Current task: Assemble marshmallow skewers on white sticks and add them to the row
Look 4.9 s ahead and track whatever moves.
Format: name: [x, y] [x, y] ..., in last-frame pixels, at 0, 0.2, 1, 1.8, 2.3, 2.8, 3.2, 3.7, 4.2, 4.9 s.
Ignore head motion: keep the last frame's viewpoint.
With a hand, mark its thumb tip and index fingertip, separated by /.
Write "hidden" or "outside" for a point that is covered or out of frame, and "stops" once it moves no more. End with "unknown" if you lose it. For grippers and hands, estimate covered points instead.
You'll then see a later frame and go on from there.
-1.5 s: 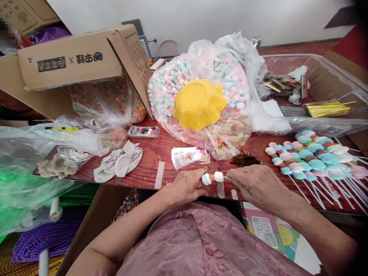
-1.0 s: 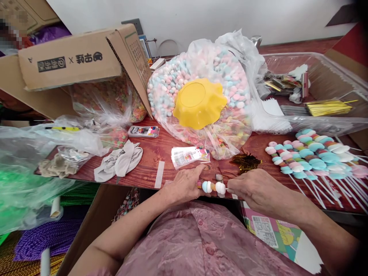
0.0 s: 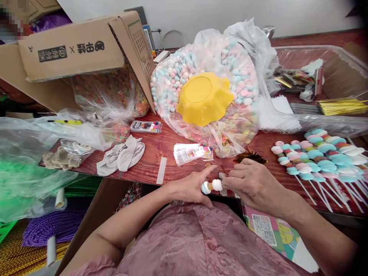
marshmallow skewer: [209, 186] [212, 186] [197, 165] [192, 165] [186, 160] [178, 171] [178, 176] [176, 180] [182, 177] [188, 161]
clear printed candy wrapper: hidden hidden [171, 147] [173, 150] [175, 150] [163, 165] [170, 167] [171, 172] [176, 169] [188, 157]
left hand: [215, 209]/[220, 167] [218, 209]/[225, 168] [184, 147]/[191, 146] [189, 155]/[184, 158] [193, 157]/[191, 162] [162, 147]/[165, 166] [180, 169]/[181, 172] [177, 166]/[177, 174] [181, 162]/[187, 177] [205, 182]/[190, 190]
right hand: [230, 182]/[228, 190] [226, 179]/[227, 188] [220, 177]/[213, 174] [210, 176]/[208, 180] [199, 171]/[198, 179] [199, 185]/[194, 181] [197, 191]/[197, 199] [186, 190]/[193, 200] [191, 186]/[194, 194] [216, 180]/[208, 172]

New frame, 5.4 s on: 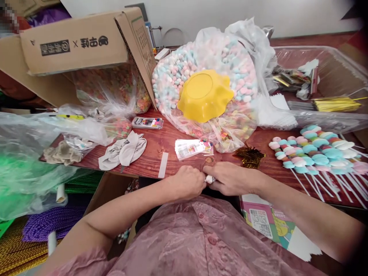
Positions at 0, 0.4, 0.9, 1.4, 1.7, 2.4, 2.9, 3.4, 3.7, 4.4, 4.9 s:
marshmallow skewer: [209, 179] [207, 169] [210, 174] [216, 172] [221, 170] [193, 148] [187, 147] [213, 150] [213, 150] [210, 149] [221, 153]
clear printed candy wrapper: [209, 179] [207, 169] [210, 174] [217, 170] [222, 168] [194, 144] [188, 143] [215, 147] [214, 147] [212, 146] [223, 150]
gold twist tie: hidden hidden hidden hidden hidden hidden hidden [219, 159] [205, 160] [198, 154] [205, 155]
left hand: [206, 184]/[200, 188] [207, 175]/[201, 183] [201, 177]/[203, 183] [204, 167]/[203, 174] [213, 179]/[209, 187] [195, 158]/[193, 161] [189, 159]/[188, 162] [208, 161]/[207, 167] [208, 161]/[211, 164] [203, 158]/[200, 168] [210, 159]/[207, 169]
right hand: [212, 183]/[210, 184] [212, 171]/[200, 158] [210, 176]/[215, 178] [209, 168]/[203, 162] [223, 174]/[222, 165] [225, 178]/[222, 180] [226, 163]/[223, 165] [225, 162]/[219, 159] [213, 163]/[201, 159] [211, 162]/[203, 152] [211, 166]/[210, 170]

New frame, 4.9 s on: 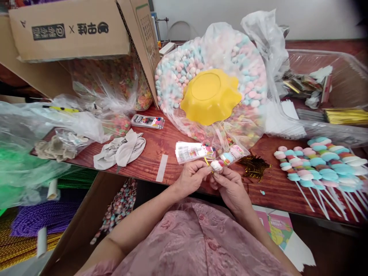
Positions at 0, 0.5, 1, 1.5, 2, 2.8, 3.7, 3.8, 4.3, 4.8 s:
marshmallow skewer: [224, 161] [237, 234] [239, 233] [220, 176] [209, 137] [222, 143] [200, 173] [189, 181] hidden hidden
clear printed candy wrapper: [228, 158] [244, 241] [248, 240] [221, 178] [208, 132] [223, 139] [202, 174] [191, 181] hidden hidden
gold twist tie: [207, 162] [217, 197] [212, 203] hidden hidden [216, 157] [199, 175] [188, 187] hidden hidden
left hand: [213, 167]/[208, 177] [217, 209]/[212, 211] [216, 214]/[208, 214] [220, 173]/[212, 180] [212, 149]/[219, 150] [220, 154]/[222, 153] [188, 179]/[202, 171] [174, 188]/[187, 180] [146, 195]/[146, 200] [192, 156]/[193, 157]
right hand: [213, 174]/[211, 178] [226, 214]/[216, 209] [222, 211]/[215, 208] [224, 173]/[223, 177] [223, 158]/[216, 163] [221, 161]/[217, 166] [194, 175]/[202, 180] [186, 182]/[189, 184] [199, 176]/[201, 181] [262, 192]/[256, 196]

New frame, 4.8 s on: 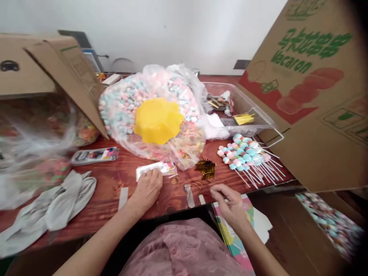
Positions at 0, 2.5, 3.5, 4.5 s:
marshmallow skewer: hidden hidden [165, 180] [164, 193]
clear printed candy wrapper: [155, 169] [161, 171] [161, 178] [165, 193]
left hand: [156, 179]/[159, 179] [154, 175]/[149, 179] [157, 185]/[160, 175] [171, 203]/[166, 194]

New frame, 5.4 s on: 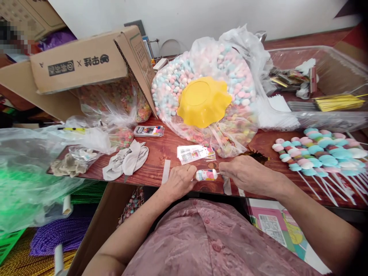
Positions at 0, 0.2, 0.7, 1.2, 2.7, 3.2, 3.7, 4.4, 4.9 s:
marshmallow skewer: [205, 176] [204, 177] [201, 178] [202, 177] [201, 182] [204, 184] [194, 184] [188, 190] [183, 192]
clear printed candy wrapper: [204, 176] [203, 177] [201, 178] [202, 177] [201, 188] [204, 188] [190, 189] [181, 199] [177, 197]
left hand: [194, 177]/[193, 176] [200, 178]/[196, 177] [200, 181]/[195, 179] [211, 183]/[205, 178] [201, 165]/[205, 172] [203, 169]/[208, 175] [203, 168]/[202, 180] [201, 184]/[195, 194] [197, 180]/[192, 191]
right hand: [225, 172]/[225, 177] [218, 173]/[220, 179] [216, 176]/[214, 180] [212, 162]/[216, 170] [203, 167]/[200, 166] [202, 163]/[200, 170] [206, 164]/[201, 169] [201, 177]/[200, 181] [206, 179]/[193, 176]

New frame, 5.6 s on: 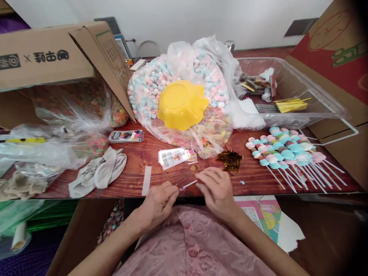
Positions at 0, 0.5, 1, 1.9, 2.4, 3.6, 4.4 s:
marshmallow skewer: [178, 191] [167, 194] [183, 192] [181, 190] [182, 192] [172, 207] [179, 181]
clear printed candy wrapper: [161, 205] [164, 202] [179, 199] [180, 196] [179, 200] [166, 208] [179, 181]
gold twist tie: hidden hidden hidden [195, 178] [186, 178] [188, 195] hidden
left hand: [177, 193]/[176, 204] [174, 179]/[177, 187] [190, 180]/[188, 189] [186, 175]/[188, 178] [187, 179]/[188, 187] [189, 204]/[186, 206] [182, 188]/[175, 190]
right hand: [201, 183]/[196, 179] [205, 167]/[202, 171] [197, 183]/[195, 187] [199, 178]/[197, 182] [192, 179]/[183, 178] [198, 203]/[190, 208] [189, 182]/[190, 189]

